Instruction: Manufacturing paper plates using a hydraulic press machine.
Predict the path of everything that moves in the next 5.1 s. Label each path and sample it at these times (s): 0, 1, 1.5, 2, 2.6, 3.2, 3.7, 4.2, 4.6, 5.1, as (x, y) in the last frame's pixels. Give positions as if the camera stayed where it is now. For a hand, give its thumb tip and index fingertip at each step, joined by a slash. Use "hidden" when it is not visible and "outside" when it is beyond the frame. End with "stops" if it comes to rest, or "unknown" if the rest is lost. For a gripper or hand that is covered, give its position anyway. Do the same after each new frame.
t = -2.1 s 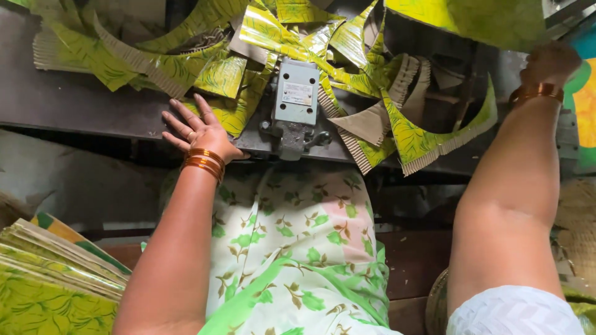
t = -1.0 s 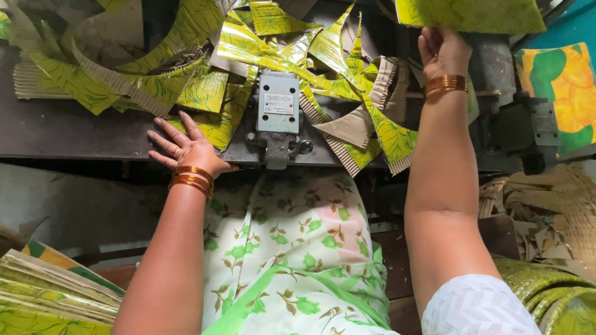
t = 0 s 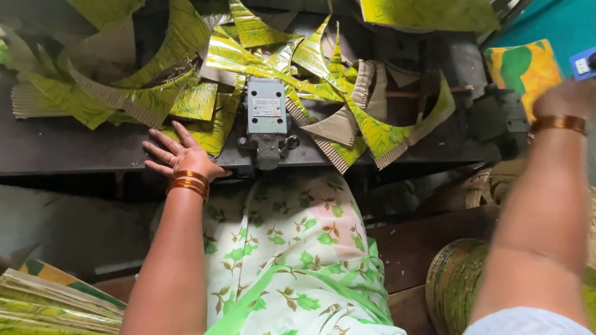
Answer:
bunch of large paper offcuts: (237, 79) (237, 79) (237, 79) (237, 79) (237, 79) (237, 79) (237, 79) (188, 55) (167, 57) (150, 73)
black-handled valve lever: hidden (551, 145) (555, 145) (555, 133) (555, 126) hidden hidden hidden hidden hidden
left hand: (231, 170)/(172, 120) (236, 164)/(180, 116) (239, 161)/(184, 112) (238, 158)/(184, 110) (240, 152)/(185, 104) (229, 141)/(180, 104) (234, 150)/(166, 104) (115, 71)/(5, 72) (111, 82)/(27, 97) (130, 98)/(118, 97)
right hand: (541, 85)/(549, 88) (577, 138)/(577, 147) (584, 137)/(583, 147) (575, 113)/(560, 107) (582, 104)/(565, 91) unknown

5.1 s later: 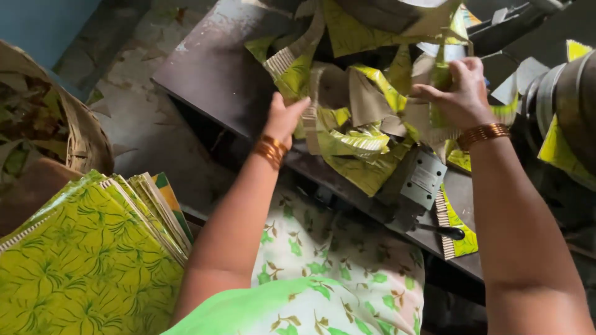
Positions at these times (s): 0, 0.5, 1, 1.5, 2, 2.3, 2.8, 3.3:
bunch of large paper offcuts: (363, 107) (367, 106) (372, 94) (384, 86) (378, 83) (350, 96) (297, 59) hidden
left hand: (307, 99)/(298, 92) (343, 118)/(313, 97) (378, 116)/(334, 87) (408, 110)/(359, 81) (370, 106)/(347, 102) (321, 100)/(320, 91) outside/(121, 4) unknown
right hand: (421, 91)/(447, 70) (426, 93)/(452, 84) (417, 94)/(430, 75) (420, 87)/(420, 71) (398, 101)/(414, 70) (422, 95)/(448, 51) unknown

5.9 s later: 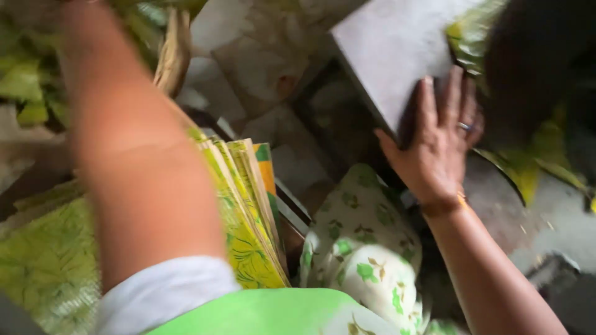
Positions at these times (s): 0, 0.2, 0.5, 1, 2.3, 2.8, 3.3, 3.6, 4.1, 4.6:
bunch of small paper scraps: (521, 149) (521, 149) (521, 149) (521, 149) (521, 149) (521, 149) (521, 149) (521, 149) (518, 152) (509, 159)
right hand: (377, 133)/(426, 74) (382, 136)/(437, 83) (453, 126)/(497, 106) (544, 295)/outside outside outside outside outside (574, 180)/(580, 172) (537, 148)/(543, 128)

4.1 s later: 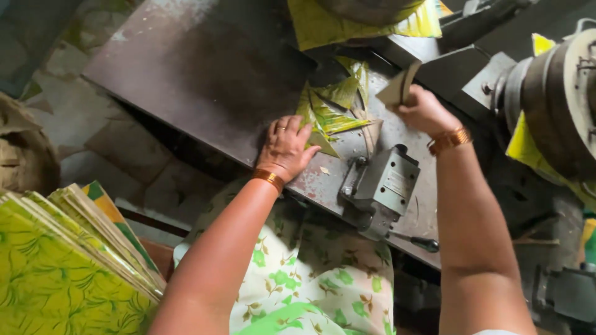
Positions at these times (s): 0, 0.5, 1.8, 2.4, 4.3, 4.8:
bunch of small paper scraps: (335, 110) (322, 118) (302, 132) (261, 120) hidden hidden
stack of green patterned sheets: (65, 274) (65, 274) (65, 274) (65, 274) (66, 293) (127, 238)
left hand: (317, 150)/(311, 123) (326, 157)/(312, 100) (350, 157)/(308, 92) (288, 128)/(283, 110) outside unknown
right hand: (389, 111)/(392, 103) (355, 99)/(352, 84) (424, 176)/(423, 148) (451, 257)/(450, 245) (209, 239)/(208, 199) (201, 237)/(186, 227)

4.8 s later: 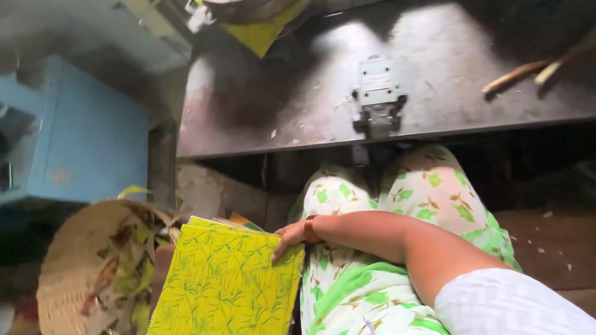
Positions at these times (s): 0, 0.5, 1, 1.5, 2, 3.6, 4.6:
stack of green patterned sheets: (228, 284) (228, 136) (536, 171) (510, 157) (492, 147) (523, 120) (520, 84)
black-handled valve lever: (456, 147) (456, 147) (456, 147) (456, 147) (456, 147) (456, 147) (400, 136)
pair of wooden sticks: (535, 70) (535, 70) (535, 70) (535, 70) outside outside outside
right hand: (272, 259)/(268, 259) (405, 210)/(386, 141) outside outside outside/(591, 28) outside (374, 23)/(374, 22)

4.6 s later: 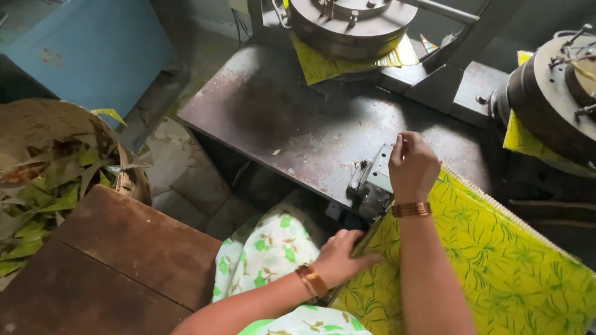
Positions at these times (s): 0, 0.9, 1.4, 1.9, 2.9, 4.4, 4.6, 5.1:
stack of green patterned sheets: (475, 270) (475, 270) (475, 270) (475, 270) (475, 270) (475, 270) (475, 270) (417, 256)
curved green paper offcut: (331, 67) (298, 117) (241, 108) (241, 108) (241, 108) hidden hidden hidden
round green paper plate: hidden hidden (351, 37) (347, 33) (368, 100) (413, 146) outside outside
black-handled valve lever: (365, 238) hidden hidden hidden hidden hidden hidden (389, 195)
left hand: (376, 256)/(361, 231) (274, 122)/(268, 109) (291, 97)/(278, 73) (351, 72)/(355, 60) (312, 158)/(308, 133) (233, 163)/(215, 137) (342, 262)/(336, 214) (329, 301)/(317, 263)
right hand: (400, 137)/(401, 136) (407, 136)/(409, 131) (407, 136)/(410, 130) (405, 136)/(407, 129) (397, 155)/(392, 151) (472, 237)/(473, 222) outside outside

